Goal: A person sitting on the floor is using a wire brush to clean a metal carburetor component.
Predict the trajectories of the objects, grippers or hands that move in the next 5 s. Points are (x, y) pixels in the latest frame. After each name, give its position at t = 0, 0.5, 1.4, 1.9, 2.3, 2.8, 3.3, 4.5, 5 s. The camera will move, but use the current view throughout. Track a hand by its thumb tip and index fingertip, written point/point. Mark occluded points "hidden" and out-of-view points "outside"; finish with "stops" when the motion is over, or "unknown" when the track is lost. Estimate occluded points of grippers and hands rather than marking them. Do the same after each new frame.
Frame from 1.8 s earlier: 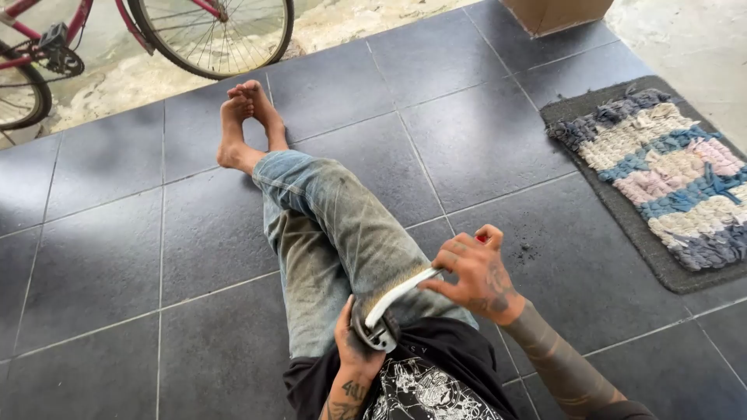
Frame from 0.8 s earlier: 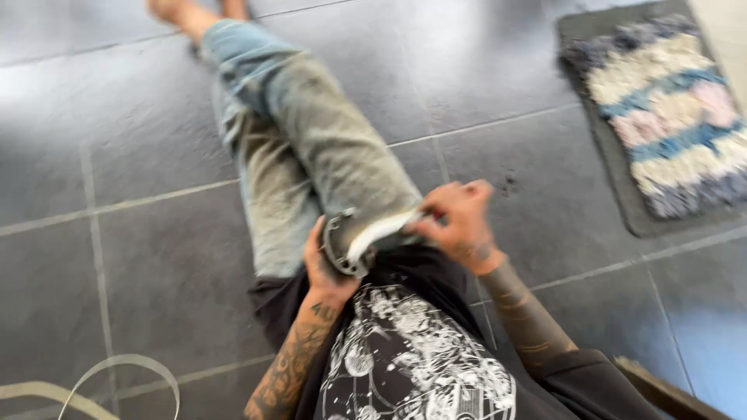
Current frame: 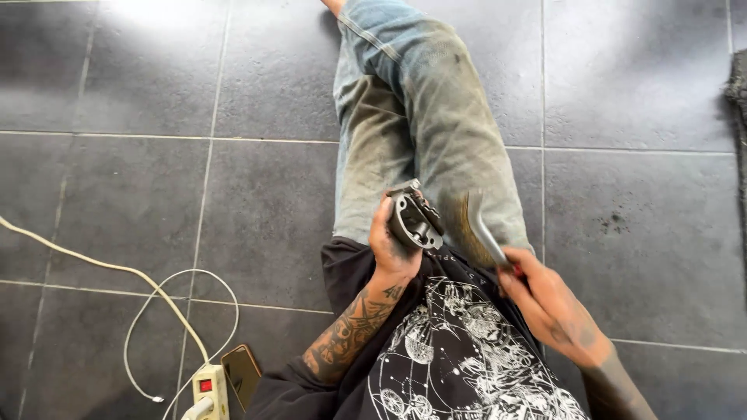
metal carburetor component: (416, 218) (388, 198) (382, 188) (362, 186) (369, 195) (379, 195) (365, 196) (378, 197) (437, 230)
wire brush with red handle: (486, 243) (450, 245) (450, 248) (447, 240) (442, 243) (440, 230) (440, 234) (438, 241) (470, 213)
left hand: (388, 201)/(403, 189) (365, 176)/(379, 171) (345, 167)/(361, 159) (322, 171)/(339, 158) (329, 179)/(344, 169) (341, 177)/(360, 164) (326, 182)/(340, 172) (356, 164)/(379, 155) (435, 182)/(449, 193)
right hand: (503, 275)/(492, 262) (488, 293)/(476, 247) (494, 294)/(482, 256) (488, 287)/(483, 252) (484, 289)/(473, 252) (480, 281)/(470, 241) (481, 282)/(469, 242) (481, 289)/(472, 249) (494, 258)/(495, 225)

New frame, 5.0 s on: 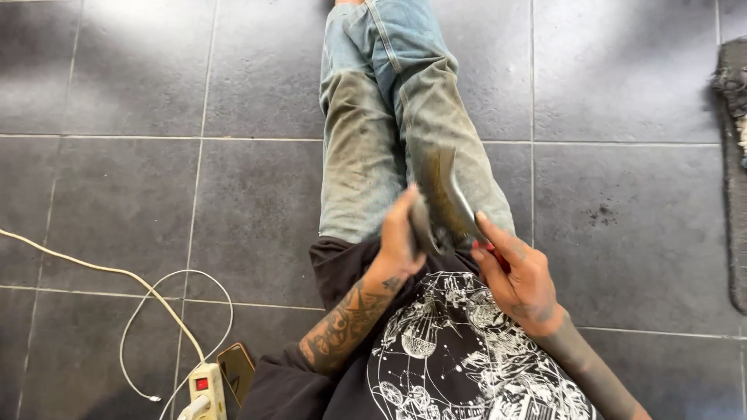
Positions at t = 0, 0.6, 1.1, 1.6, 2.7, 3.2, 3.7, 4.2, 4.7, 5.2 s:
metal carburetor component: (425, 225) (410, 191) (406, 202) (400, 203) (384, 203) (390, 214) (423, 235) (400, 225) (384, 214) (397, 230)
wire brush with red handle: (456, 209) (460, 216) (449, 224) (444, 230) (439, 224) (435, 227) (449, 199) (443, 217) (436, 233) (442, 216)
left hand: (422, 179)/(436, 188) (393, 155)/(421, 155) (383, 178)/(403, 173) (368, 185)/(391, 177) (349, 182)/(377, 176) (355, 191)/(354, 179) (407, 197)/(418, 197) (376, 193)/(385, 194) (351, 195)/(348, 182) (373, 205)/(380, 200)
right hand: (479, 253)/(480, 220) (477, 269)/(481, 226) (470, 273)/(470, 236) (470, 274)/(468, 236) (463, 271)/(460, 233) (462, 276)/(461, 238) (465, 249)/(472, 211) (466, 268)/(470, 226) (461, 284)/(458, 240) (464, 271)/(465, 227)

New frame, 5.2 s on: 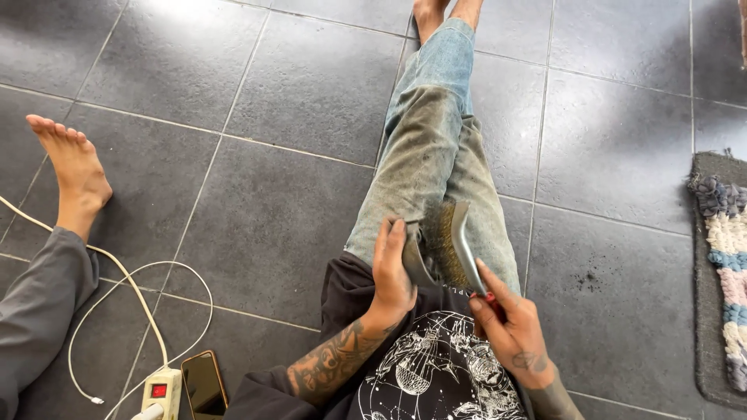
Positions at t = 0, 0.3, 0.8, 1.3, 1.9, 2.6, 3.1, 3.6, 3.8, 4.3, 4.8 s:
metal carburetor component: (418, 254) (394, 243) (420, 262) (399, 253) (400, 265) (418, 259) (444, 260) (423, 237) (447, 253) (422, 246) (419, 246)
wire brush with red handle: (461, 250) (446, 265) (460, 247) (442, 262) (439, 267) (450, 259) (476, 241) (483, 241) (486, 241) (463, 261) (457, 261)
left hand: (400, 226)/(406, 223) (371, 215)/(388, 209) (406, 230)/(419, 225) (379, 218)/(410, 219) (387, 229)/(416, 220) (402, 220)/(420, 221) (428, 217)/(448, 226) (401, 207)/(420, 218) (421, 217)/(434, 212) (406, 214)/(427, 216) (402, 209)/(423, 216)
right hand: (475, 306)/(483, 263) (465, 317)/(469, 272) (472, 301)/(481, 258) (460, 316)/(470, 272) (458, 320)/(466, 274) (469, 312)/(474, 269) (480, 290)/(488, 249) unknown

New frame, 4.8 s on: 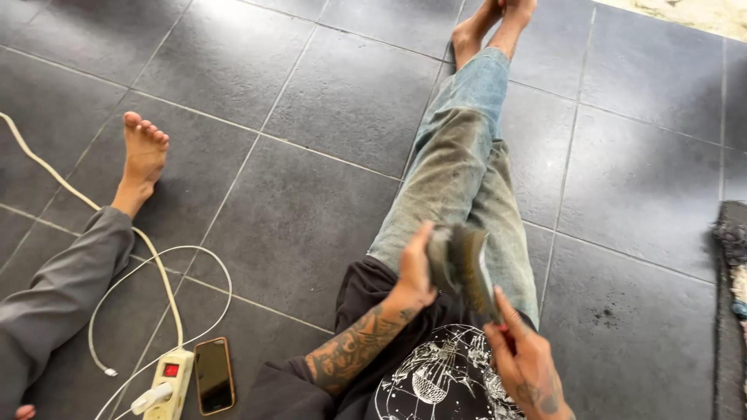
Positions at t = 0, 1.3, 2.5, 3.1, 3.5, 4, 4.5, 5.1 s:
metal carburetor component: (441, 259) (476, 254) (455, 246) (461, 253) (463, 262) (454, 247) (424, 230) (423, 227)
wire brush with red handle: (479, 278) (499, 233) (488, 247) (492, 249) (495, 252) (487, 247) (508, 234) (476, 264)
left hand: (428, 221)/(448, 231) (453, 217)/(468, 219) (439, 209)/(458, 216) (450, 212)/(475, 227) (452, 218)/(473, 236) (435, 207)/(459, 219) (400, 199)/(422, 201) (386, 193)/(415, 193)
right hand: (490, 329)/(500, 285) (500, 287)/(513, 246) (492, 299)/(506, 255) (493, 302)/(508, 256) (492, 299)/(509, 257) (489, 297)/(504, 253) (508, 288)/(526, 246) (489, 313)/(500, 272)

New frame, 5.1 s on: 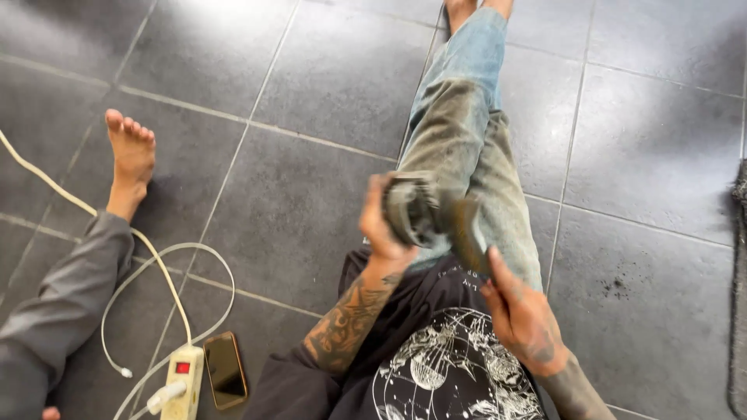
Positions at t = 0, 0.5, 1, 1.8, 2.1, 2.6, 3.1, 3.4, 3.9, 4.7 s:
metal carburetor component: (411, 210) (388, 208) (423, 218) (420, 217) (390, 196) (430, 236) (405, 233) (407, 233) (406, 228) (416, 233)
wire brush with red handle: (470, 243) (460, 249) (465, 242) (459, 233) (466, 254) (487, 232) (470, 252) (471, 259) (496, 266) (478, 256)
left hand: (369, 177)/(399, 174) (346, 181)/(380, 174) (400, 179)/(416, 176) (396, 187)/(419, 182) (366, 183)/(383, 176) (430, 223)/(430, 203) (398, 202)/(420, 205) (386, 190)/(408, 200) (366, 186)/(394, 190) (385, 198)/(405, 197)
right hand: (487, 292)/(495, 249) (488, 299)/(491, 256) (487, 293)/(490, 252) (484, 286)/(493, 245) (487, 298)/(490, 263) (512, 288)/(519, 251) (511, 294)/(510, 262) (496, 309)/(501, 268) (507, 322)/(519, 277) (485, 303)/(501, 273)

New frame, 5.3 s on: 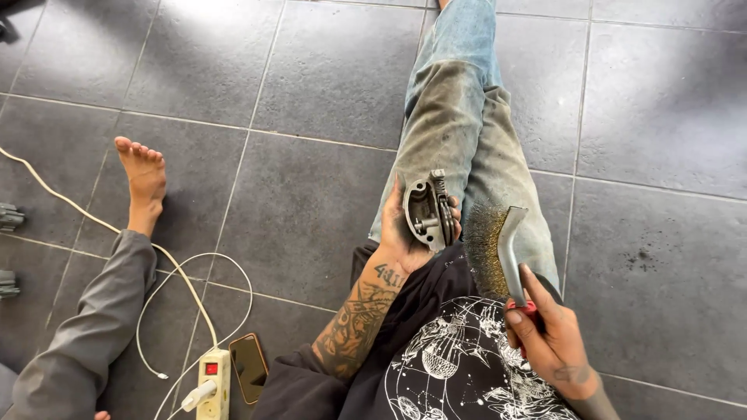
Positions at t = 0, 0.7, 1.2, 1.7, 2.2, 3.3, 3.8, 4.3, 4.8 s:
metal carburetor component: (427, 211) (444, 219) (446, 217) (440, 217) (444, 213) stops
wire brush with red handle: (504, 259) (666, 255) (495, 246) (486, 234) (492, 226) (491, 241) (487, 232) stops
left hand: (400, 176)/(447, 183) (428, 186)/(470, 193) (432, 195)/(460, 192) (429, 192)/(456, 197) (426, 191)/(457, 197) (434, 188)/(458, 193) (433, 190)/(459, 199) (433, 191)/(452, 200) (433, 189)/(460, 203)
right hand: (514, 315)/(527, 266) (614, 277)/(619, 252) (503, 256)/(519, 245) (482, 253)/(500, 242) (494, 247)/(508, 235) (500, 251)/(516, 241) (496, 246)/(512, 237) (490, 240)/(507, 231) (493, 245)/(511, 236)

